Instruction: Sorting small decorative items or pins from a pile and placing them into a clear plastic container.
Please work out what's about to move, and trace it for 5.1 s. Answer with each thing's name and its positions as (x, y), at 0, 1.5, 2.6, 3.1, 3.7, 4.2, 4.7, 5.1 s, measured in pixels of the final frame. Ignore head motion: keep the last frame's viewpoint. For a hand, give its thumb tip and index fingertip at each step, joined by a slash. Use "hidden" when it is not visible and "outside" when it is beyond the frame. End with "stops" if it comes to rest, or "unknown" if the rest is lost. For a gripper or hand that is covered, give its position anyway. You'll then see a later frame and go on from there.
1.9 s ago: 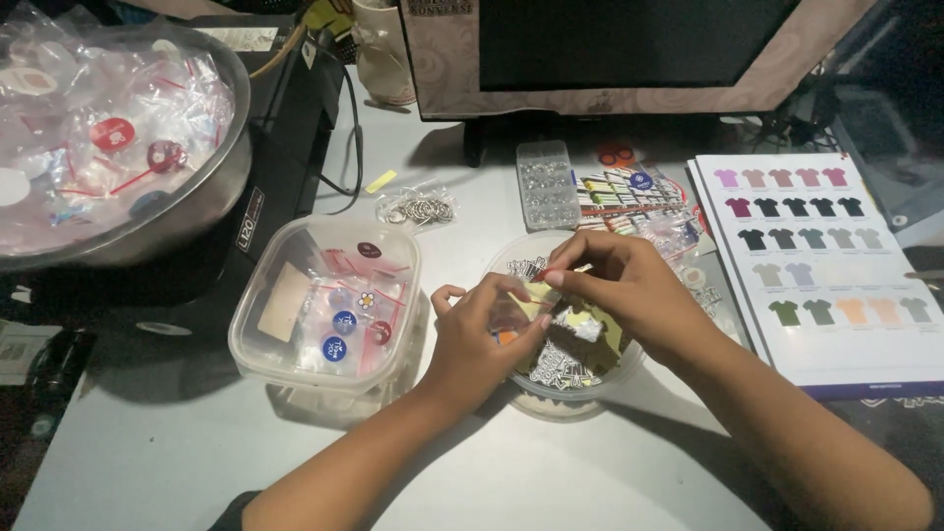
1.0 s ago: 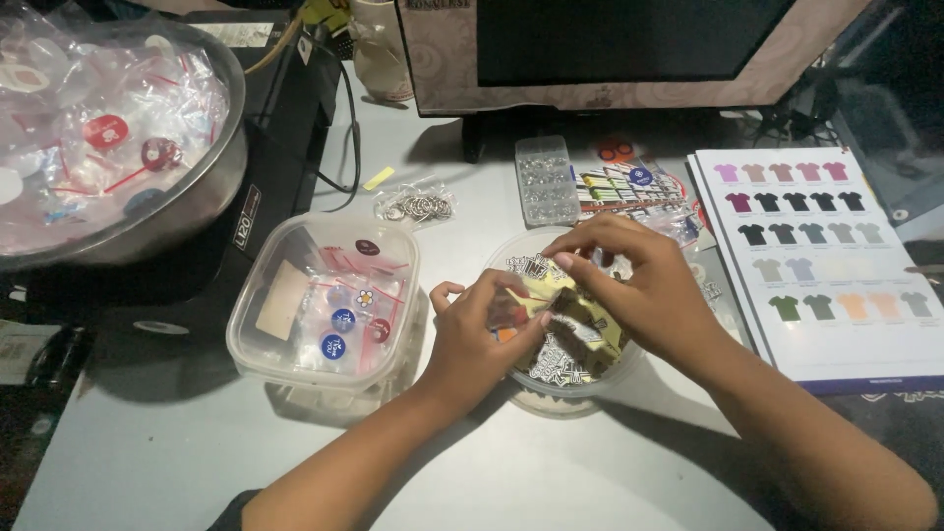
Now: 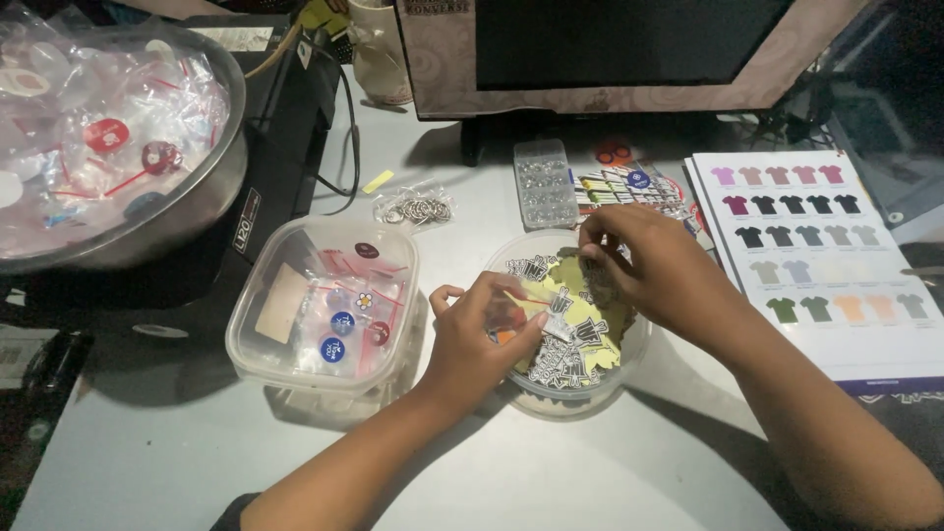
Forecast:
small zip bag with purple pin: (509, 316) (498, 309) (496, 310) (494, 308) (488, 304) (485, 306) (485, 306) (499, 312)
left hand: (548, 324)/(522, 303) (538, 315)/(509, 296) (533, 314)/(506, 297) (533, 311)/(507, 296) (527, 306)/(500, 292) (528, 305)/(501, 291) (527, 305)/(500, 292) (536, 313)/(510, 297)
right hand: (590, 258)/(582, 243) (558, 352)/(528, 278) (554, 330)/(539, 289) (540, 343)/(533, 319) (528, 361)/(532, 362) (531, 356)/(538, 353) (531, 355)/(538, 349) (560, 295)/(553, 284)

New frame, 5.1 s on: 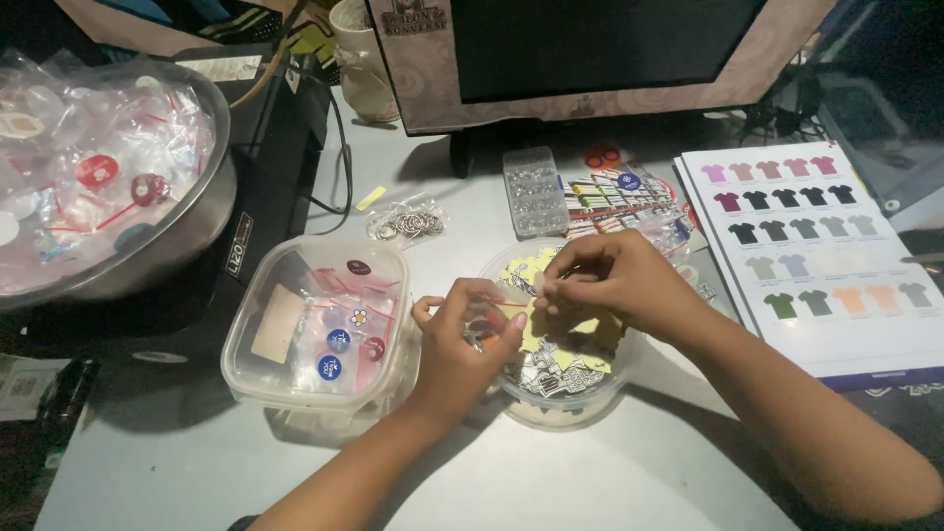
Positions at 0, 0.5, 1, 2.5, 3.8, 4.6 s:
small red charm: hidden (526, 283) (520, 288) (494, 318) stops
right hand: (547, 303)/(540, 292) (544, 290)/(538, 277) (540, 291)/(525, 285) (539, 360)/(532, 347) (532, 370)/(526, 358) (528, 365)/(531, 357)

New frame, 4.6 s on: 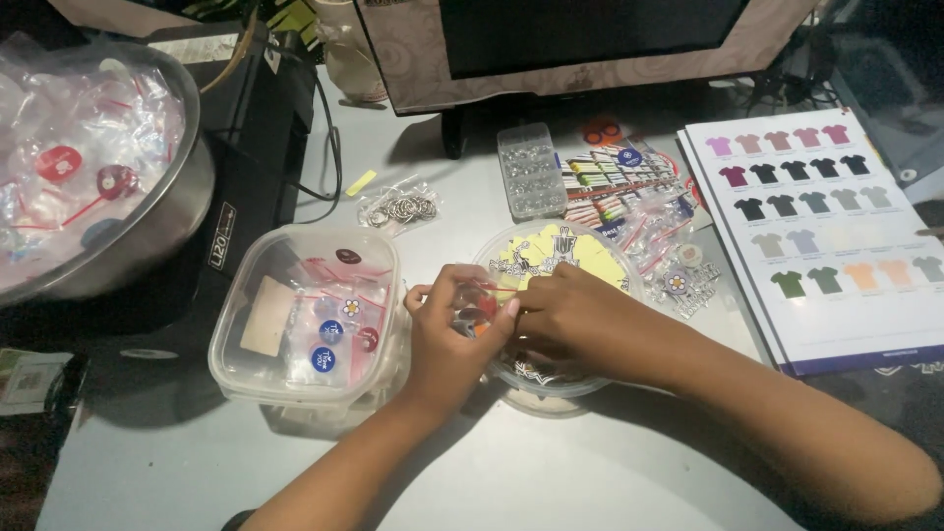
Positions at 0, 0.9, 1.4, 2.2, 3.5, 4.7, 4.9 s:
small zip bag with purple pin: (476, 305) (503, 310) (508, 312) (513, 324) (545, 274) (530, 297) (503, 299)
left hand: (518, 308)/(488, 289) (539, 327)/(506, 292) (544, 332)/(514, 291) (523, 341)/(520, 295) (542, 328)/(518, 262) (519, 310)/(516, 299) (535, 323)/(498, 277)
right hand: (524, 353)/(527, 345) (531, 278)/(525, 257) (534, 274)/(530, 263) (516, 318)/(503, 290) (570, 270)/(557, 263) (538, 264)/(531, 260) (532, 277)/(528, 271)

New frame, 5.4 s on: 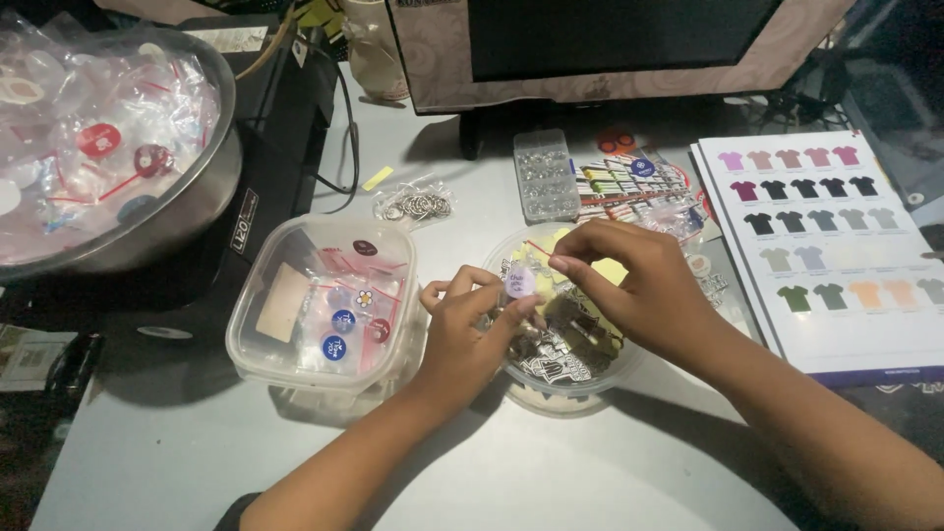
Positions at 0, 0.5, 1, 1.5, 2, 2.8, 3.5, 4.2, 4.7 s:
small zip bag with purple pin: (524, 276) (512, 294) (504, 291) (506, 293) (504, 297) (511, 297) (514, 299) (680, 195) (674, 252)
left hand: (535, 299)/(528, 322) (545, 332)/(509, 240) (524, 296)/(512, 260) (532, 305)/(517, 267) (532, 305)/(516, 265) (548, 318)/(515, 252) (550, 322)/(516, 256) (518, 302)/(526, 272) (523, 319)/(530, 290)
right hand: (557, 261)/(553, 256) (533, 296)/(533, 279) (532, 308)/(530, 293) (522, 343)/(527, 331) (523, 349)/(534, 343) (562, 247)/(559, 248) (559, 259)/(559, 260) (704, 174)/(706, 172) (745, 181)/(764, 154)

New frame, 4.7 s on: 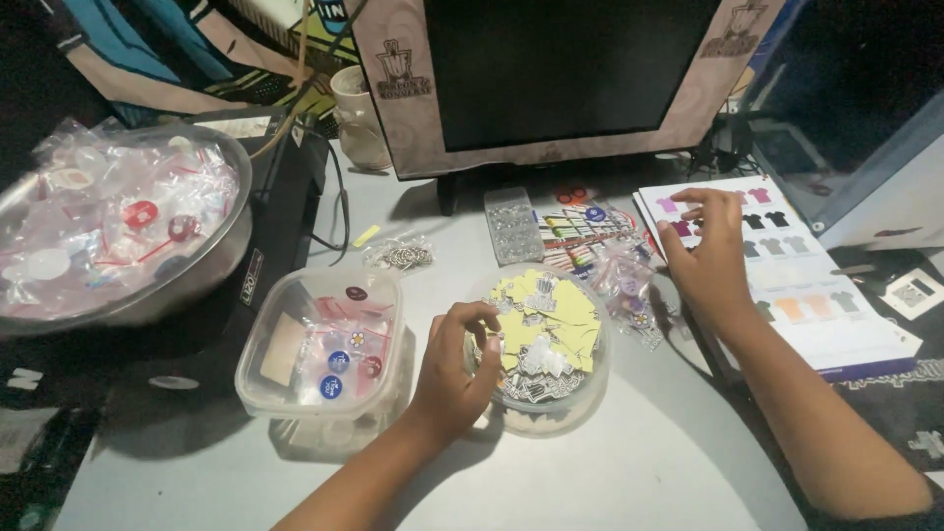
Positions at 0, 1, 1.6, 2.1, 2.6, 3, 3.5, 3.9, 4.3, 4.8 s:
small zip bag with blue pin: (338, 361) hidden hidden (334, 289) (512, 359) (520, 336) (532, 370) (539, 372) (536, 371) (540, 334)
left hand: (492, 342)/(497, 317) (324, 348)/(321, 324) (290, 329)/(307, 319) (320, 275)/(313, 229) (494, 344)/(521, 324) (531, 354)/(524, 319) (554, 380)/(532, 359) (541, 375)/(531, 371) (532, 379)/(515, 391) (557, 392)/(536, 375)
right hand: (662, 221)/(675, 200) (524, 479)/(525, 471) (533, 448)/(540, 441) (540, 429)/(541, 406) (553, 349)/(541, 325) (547, 349)/(548, 344) (542, 368)/(550, 365) (547, 369)/(553, 374) (545, 381)/(555, 389) (550, 383)/(560, 383)

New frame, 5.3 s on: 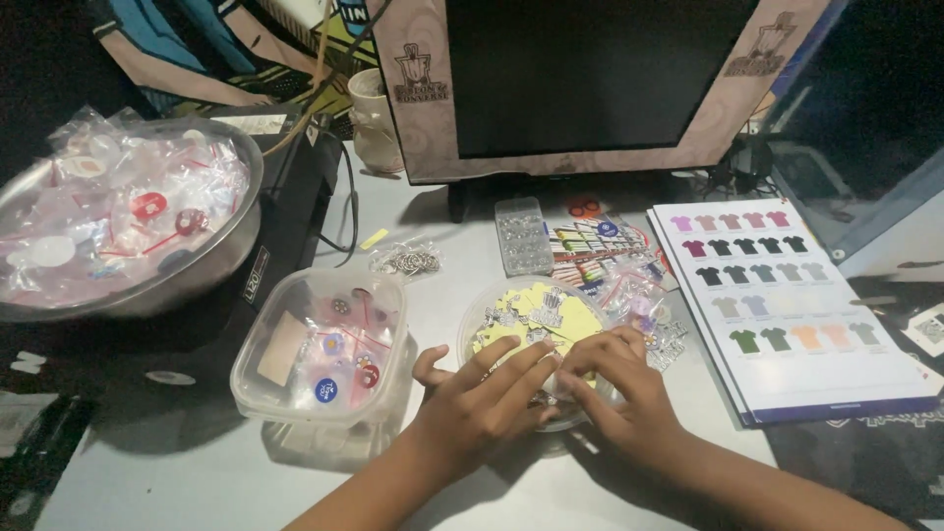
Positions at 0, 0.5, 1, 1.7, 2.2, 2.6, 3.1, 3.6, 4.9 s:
small zip bag with blue pin: (552, 378) (528, 379) (529, 385) (533, 356) (526, 382) (523, 375) (507, 365) (507, 372) (521, 372)
black-and-white logo sticker: hidden hidden hidden hidden hidden hidden hidden (559, 344) (542, 358)
left hand: (558, 403)/(550, 362) (549, 388)/(530, 349) (550, 394)/(537, 353) (531, 370)/(515, 335) (551, 395)/(534, 345) (548, 381)/(527, 353) (536, 381)/(518, 332) (534, 388)/(516, 343) (542, 379)/(526, 328)
right hand: (563, 383)/(564, 380) (557, 391)/(550, 378) (545, 404)/(549, 384) (563, 376)/(563, 356) (557, 403)/(538, 386) (560, 399)/(554, 374) (564, 359)/(561, 353) (560, 363)/(564, 330) (561, 364)/(553, 345)

